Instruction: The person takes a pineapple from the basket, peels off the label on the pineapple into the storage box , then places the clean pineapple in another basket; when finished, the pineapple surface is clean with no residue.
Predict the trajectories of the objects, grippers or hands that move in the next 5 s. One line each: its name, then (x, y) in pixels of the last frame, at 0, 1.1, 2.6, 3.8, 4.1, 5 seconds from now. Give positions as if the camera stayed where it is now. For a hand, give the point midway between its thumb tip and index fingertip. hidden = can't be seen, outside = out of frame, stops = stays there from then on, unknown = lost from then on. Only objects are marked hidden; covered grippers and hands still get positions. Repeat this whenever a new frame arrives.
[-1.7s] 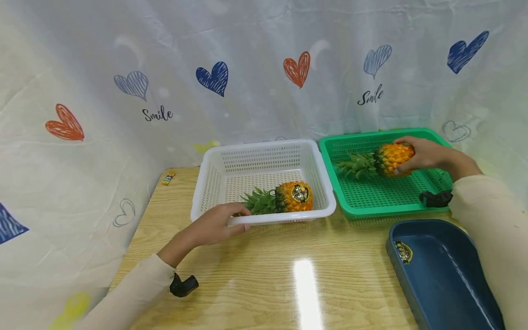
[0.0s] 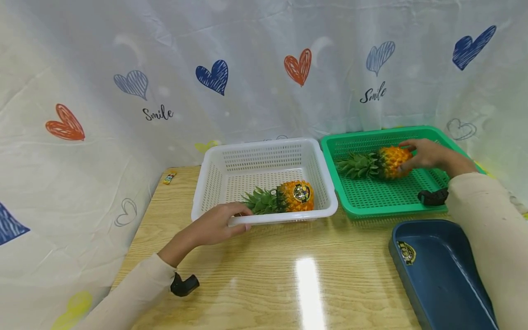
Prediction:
left hand: (250, 225) (250, 225) (250, 225) (250, 225) (250, 225) (225, 202)
right hand: (397, 157) (397, 156) (399, 151) (347, 173) (337, 180) (314, 202)

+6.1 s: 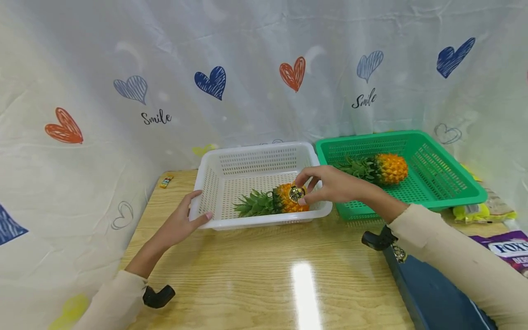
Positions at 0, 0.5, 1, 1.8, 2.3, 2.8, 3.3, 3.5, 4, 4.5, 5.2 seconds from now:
pineapple with green crown: (277, 200) (277, 200) (277, 200) (277, 201) (276, 200) (275, 198) (275, 197) (275, 196) (272, 187) (271, 186) (277, 186)
round black and gold label: (296, 194) (296, 194) (296, 194) (296, 194) (288, 187) (285, 183) (286, 184) (285, 183) (284, 174) (285, 171) (296, 173)
right hand: (296, 195) (290, 185) (284, 184) (279, 194) (276, 194) (276, 194) (276, 194) (276, 193) (273, 184) (272, 182) (280, 183)

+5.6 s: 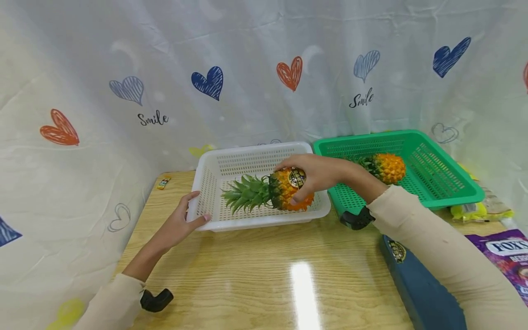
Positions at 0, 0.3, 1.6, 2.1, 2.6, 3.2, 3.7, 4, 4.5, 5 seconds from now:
pineapple with green crown: (276, 191) (276, 194) (283, 261) (286, 271) (286, 267) stops
round black and gold label: (297, 178) (300, 181) (310, 249) (312, 261) (312, 258) (312, 256) stops
left hand: (201, 202) (200, 202) (201, 202) (201, 202) (201, 202) (201, 203) (200, 202) (193, 199) (204, 202) (252, 235)
right hand: (278, 187) (281, 190) (290, 258) (295, 269) (295, 266) (297, 263) (297, 262) (296, 261) stops

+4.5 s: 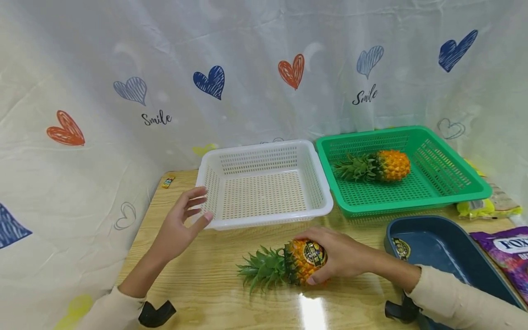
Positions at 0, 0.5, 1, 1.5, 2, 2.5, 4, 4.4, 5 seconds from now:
left hand: (206, 202) (254, 234) (282, 251) (289, 260) stops
right hand: (298, 258) (297, 258) (298, 257) (298, 257) (298, 257) (302, 257) (309, 250) stops

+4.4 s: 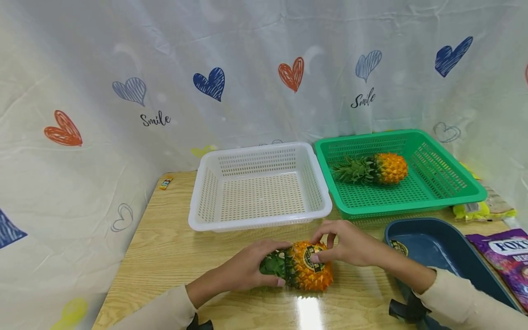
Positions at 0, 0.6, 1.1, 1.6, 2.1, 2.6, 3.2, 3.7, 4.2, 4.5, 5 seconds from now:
round black and gold label: (314, 258) (314, 258) (314, 257) (315, 257) (318, 255) (333, 250) (352, 248) (373, 247) (402, 251) (411, 253) (417, 262)
right hand: (309, 254) (308, 253) (308, 252) (309, 253) (313, 250) (331, 245) (351, 243) (372, 240) (400, 241) (410, 243) (417, 253)

